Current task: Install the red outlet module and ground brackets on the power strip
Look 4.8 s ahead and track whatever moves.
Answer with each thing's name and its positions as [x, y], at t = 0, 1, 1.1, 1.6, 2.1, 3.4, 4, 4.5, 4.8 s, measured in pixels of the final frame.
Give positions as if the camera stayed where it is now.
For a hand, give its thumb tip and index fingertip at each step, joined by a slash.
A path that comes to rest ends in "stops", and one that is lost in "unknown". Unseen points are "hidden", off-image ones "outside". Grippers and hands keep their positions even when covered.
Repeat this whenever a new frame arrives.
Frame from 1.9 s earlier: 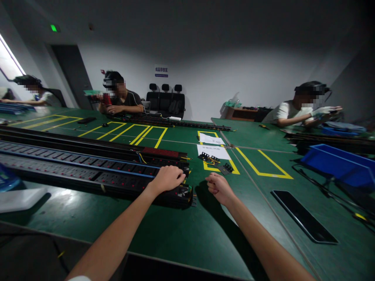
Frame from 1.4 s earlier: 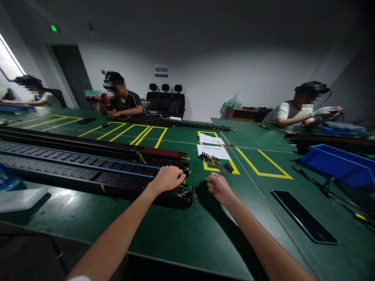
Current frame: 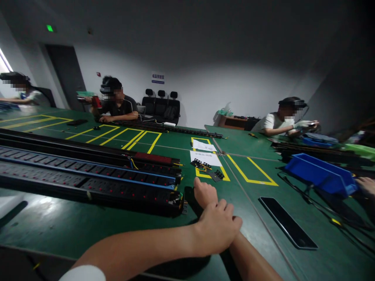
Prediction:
left hand: [233, 229]/[231, 224] [252, 234]/[246, 234] [252, 233]/[245, 234] [251, 232]/[243, 232] [254, 235]/[244, 236] stops

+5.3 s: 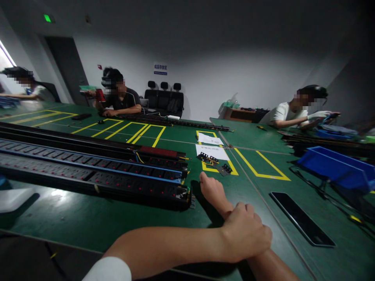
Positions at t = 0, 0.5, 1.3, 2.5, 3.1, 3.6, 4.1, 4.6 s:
left hand: [265, 233]/[256, 232] [269, 237]/[260, 236] [265, 233]/[257, 230] [264, 233]/[256, 231] [262, 234]/[255, 232] [219, 229]/[218, 218] [166, 209]/[175, 202] [166, 212]/[175, 198]
right hand: [203, 181]/[202, 181] [204, 182]/[202, 181] [204, 181]/[202, 181] [204, 181]/[202, 181] [203, 176]/[207, 168] [201, 170]/[204, 163] [205, 177]/[202, 174] [204, 178]/[201, 177]

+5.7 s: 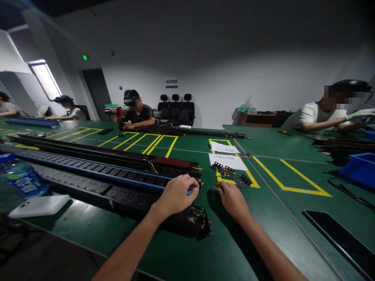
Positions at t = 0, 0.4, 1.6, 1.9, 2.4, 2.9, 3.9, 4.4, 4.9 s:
yellow-green ground wire: [200, 185] [207, 185] [197, 169] [196, 171] [197, 172] [197, 171] [191, 169] stops
left hand: [196, 189]/[198, 190] [207, 190]/[208, 188] [199, 172]/[195, 170] [199, 175]/[194, 172] [195, 170]/[195, 172] [196, 169]/[195, 171] [200, 174]/[197, 172] [199, 172]/[194, 174] [200, 175]/[196, 175]
right hand: [219, 188]/[215, 187] [213, 181]/[214, 181] [213, 184]/[214, 184] [213, 185]/[213, 184] stops

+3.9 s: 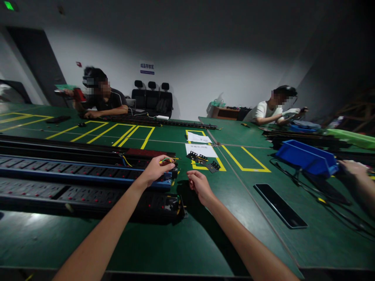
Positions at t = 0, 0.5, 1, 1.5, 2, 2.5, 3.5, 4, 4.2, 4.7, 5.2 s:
yellow-green ground wire: [168, 161] [169, 161] [167, 162] [170, 167] [171, 169] [172, 170] [175, 172] stops
left hand: [176, 165]/[174, 163] [175, 163]/[171, 165] [176, 165]/[172, 167] [176, 169]/[174, 172] [173, 172]/[176, 172] [173, 175]/[177, 174] [171, 175]/[176, 173] [172, 176]/[177, 174] [174, 175]/[177, 175] [175, 175]/[178, 174] [175, 169]/[176, 171]

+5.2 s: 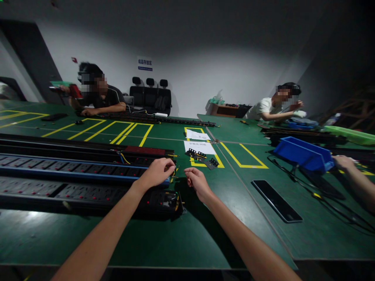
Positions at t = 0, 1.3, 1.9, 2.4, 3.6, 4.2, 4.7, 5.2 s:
left hand: [173, 167]/[175, 169] [160, 163]/[167, 165] [162, 167]/[167, 168] [162, 167]/[165, 169] [165, 172]/[168, 171] [165, 172]/[166, 174] [166, 172]/[166, 177] [167, 172]/[164, 177]

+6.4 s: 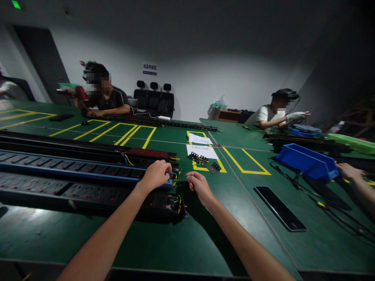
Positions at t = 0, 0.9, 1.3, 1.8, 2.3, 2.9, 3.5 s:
right hand: [188, 178]/[187, 176] [179, 181]/[175, 178] [179, 182]/[175, 176] [181, 179]/[178, 176] [189, 175]/[187, 174] stops

